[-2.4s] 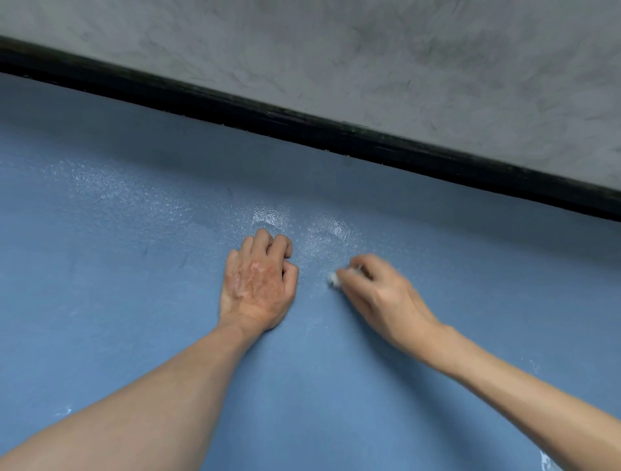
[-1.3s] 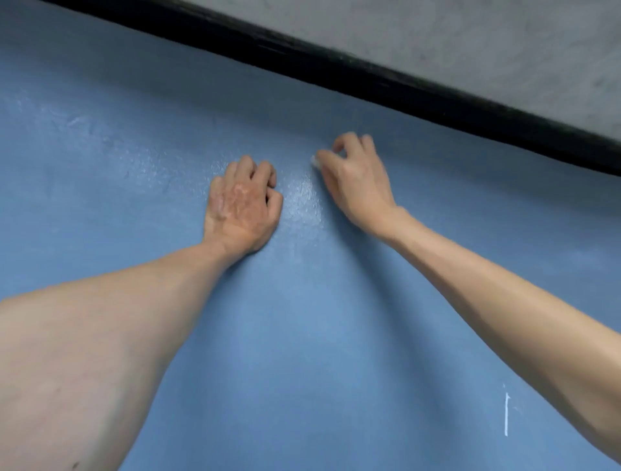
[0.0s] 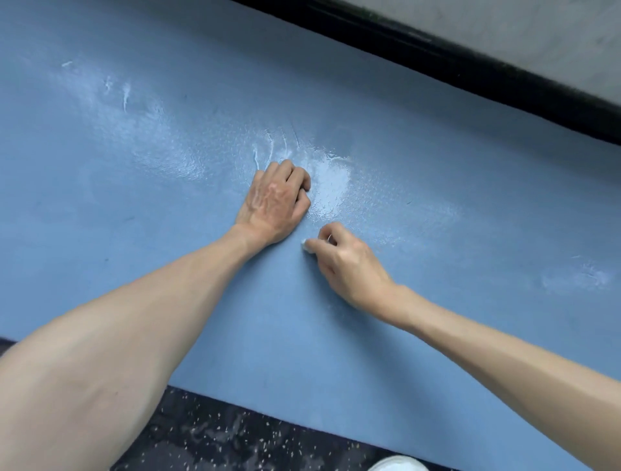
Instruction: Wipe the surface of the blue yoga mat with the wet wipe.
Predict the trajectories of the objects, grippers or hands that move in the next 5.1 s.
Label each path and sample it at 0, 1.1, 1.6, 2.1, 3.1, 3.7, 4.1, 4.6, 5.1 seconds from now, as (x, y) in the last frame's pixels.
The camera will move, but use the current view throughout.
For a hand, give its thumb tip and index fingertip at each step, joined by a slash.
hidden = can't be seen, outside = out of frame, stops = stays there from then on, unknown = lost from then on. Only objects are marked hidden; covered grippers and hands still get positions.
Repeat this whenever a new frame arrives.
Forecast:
crumpled white wet wipe: (308, 245) (274, 377) (278, 338) (314, 303) (323, 322) (341, 290) (321, 372) (328, 395) (323, 364)
right hand: (319, 248)/(312, 249) (288, 384)/(275, 361) (275, 345)/(287, 347) (322, 315)/(317, 299) (333, 326)/(324, 314) (351, 290)/(343, 285) (338, 375)/(325, 364) (338, 410)/(321, 386) (332, 372)/(318, 355)

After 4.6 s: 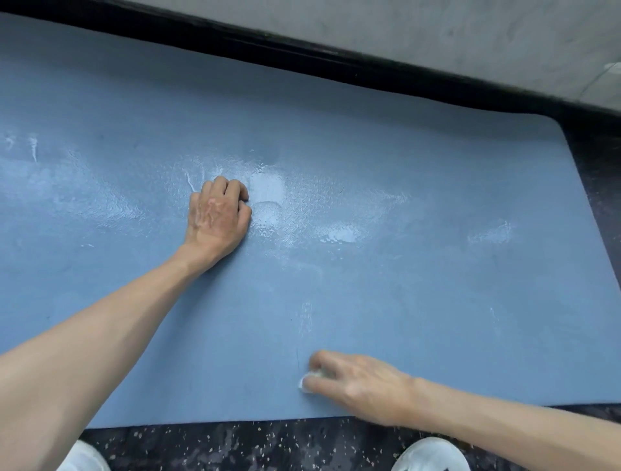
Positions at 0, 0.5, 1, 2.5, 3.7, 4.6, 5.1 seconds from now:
crumpled white wet wipe: (309, 382) (298, 356) (315, 234) (310, 153) (300, 120) (335, 190) (328, 207)
left hand: (237, 202)/(238, 198) (235, 205)/(237, 201) (237, 203)/(237, 201) (258, 121)/(257, 122) (261, 117)/(258, 122) (259, 120)/(259, 120) (262, 137)/(261, 136)
right hand: (320, 391)/(301, 376) (308, 360)/(292, 350) (330, 241)/(320, 239) (304, 156)/(298, 157) (301, 119)/(294, 121) (335, 192)/(328, 191) (342, 207)/(329, 209)

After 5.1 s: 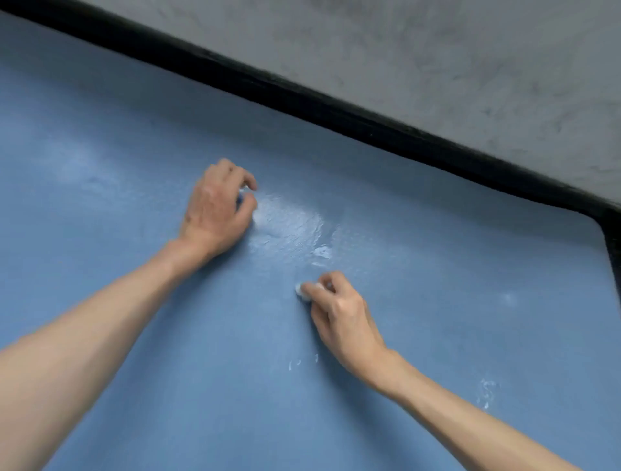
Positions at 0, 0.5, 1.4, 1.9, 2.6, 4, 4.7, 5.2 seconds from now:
crumpled white wet wipe: (305, 290) (282, 466) (347, 431) (361, 406) (311, 369) (331, 349) outside outside
left hand: (245, 193)/(247, 189) (219, 333)/(224, 325) (289, 298)/(291, 290) (310, 394)/(308, 391) (256, 316)/(248, 318) (248, 302)/(238, 302) (284, 411)/(276, 408) (285, 410)/(277, 407)
right hand: (320, 296)/(305, 292) (280, 463)/(296, 455) (345, 423)/(344, 415) (351, 418)/(354, 395) (315, 372)/(321, 382) (340, 359)/(330, 353) outside outside

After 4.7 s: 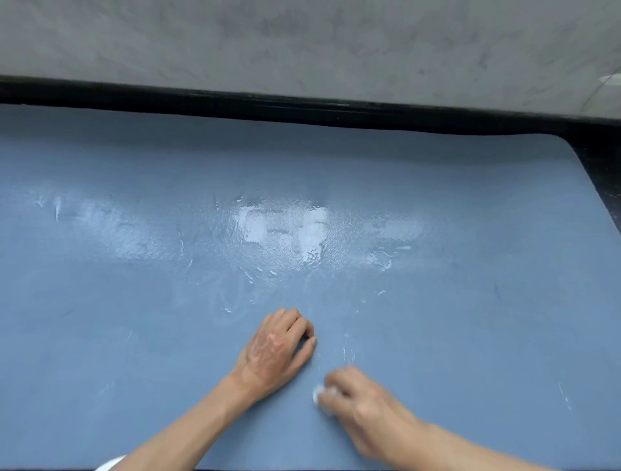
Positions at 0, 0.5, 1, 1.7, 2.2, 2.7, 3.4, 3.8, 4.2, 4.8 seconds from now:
crumpled white wet wipe: (323, 395) (343, 467) (354, 395) (349, 331) (348, 372) (350, 322) (344, 181) (334, 183) (329, 171) (346, 204)
left hand: (311, 335)/(305, 335) (312, 332)/(306, 335) (311, 333)/(306, 334) (312, 333)/(305, 332) (312, 333)/(306, 332) (317, 254)/(311, 258) (313, 173)/(306, 185) stops
right hand: (335, 404)/(319, 399) outside/(318, 451) (359, 405)/(338, 389) (348, 346)/(361, 345) (345, 389)/(363, 382) (352, 336)/(354, 336) (341, 189)/(338, 191) (344, 186)/(329, 187) (347, 179)/(328, 174) (358, 211)/(341, 204)

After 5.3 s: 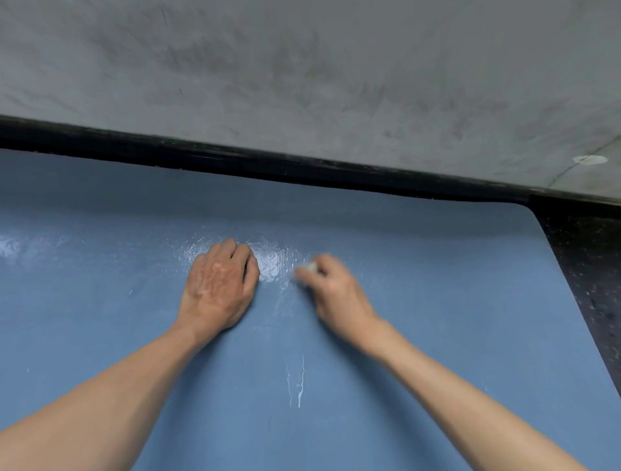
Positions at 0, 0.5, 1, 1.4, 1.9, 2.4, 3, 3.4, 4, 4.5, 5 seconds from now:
crumpled white wet wipe: (306, 270) (270, 367) (281, 326) (281, 368) (330, 386) (336, 322) (344, 232) (331, 237) (312, 192) (339, 218) (347, 301)
left hand: (249, 256)/(242, 266) (248, 254)/(242, 265) (249, 255)/(243, 266) (255, 301)/(249, 309) (291, 408)/(281, 407) (291, 401)/(280, 402) (316, 353)/(304, 360) stops
right hand: (306, 279)/(295, 270) (276, 375)/(262, 371) (286, 332)/(272, 330) (296, 374)/(274, 375) (334, 394)/(327, 391) (346, 328)/(334, 325) (353, 241)/(345, 240) (330, 245)/(325, 241) (321, 198)/(306, 195) (343, 220)/(339, 225) (351, 309)/(344, 309)

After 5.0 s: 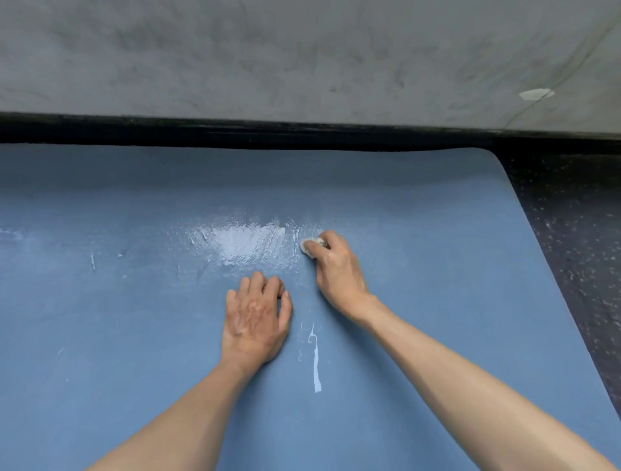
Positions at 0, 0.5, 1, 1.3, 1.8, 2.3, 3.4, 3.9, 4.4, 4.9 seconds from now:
crumpled white wet wipe: (311, 247) (308, 297) (312, 317) (298, 378) (309, 373) (302, 395) (287, 460) outside outside (341, 420)
left hand: (284, 292)/(274, 299) (282, 291)/(273, 295) (282, 292)/(273, 295) (281, 292)/(271, 293) (287, 306)/(278, 304) (300, 320)/(300, 280) (300, 315)/(301, 279) stops
right hand: (315, 254)/(309, 254) (313, 293)/(307, 293) (315, 320)/(306, 317) (302, 384)/(292, 378) (318, 379)/(300, 374) (315, 397)/(298, 394) (301, 465)/(286, 460) outside outside (336, 448)/(330, 420)

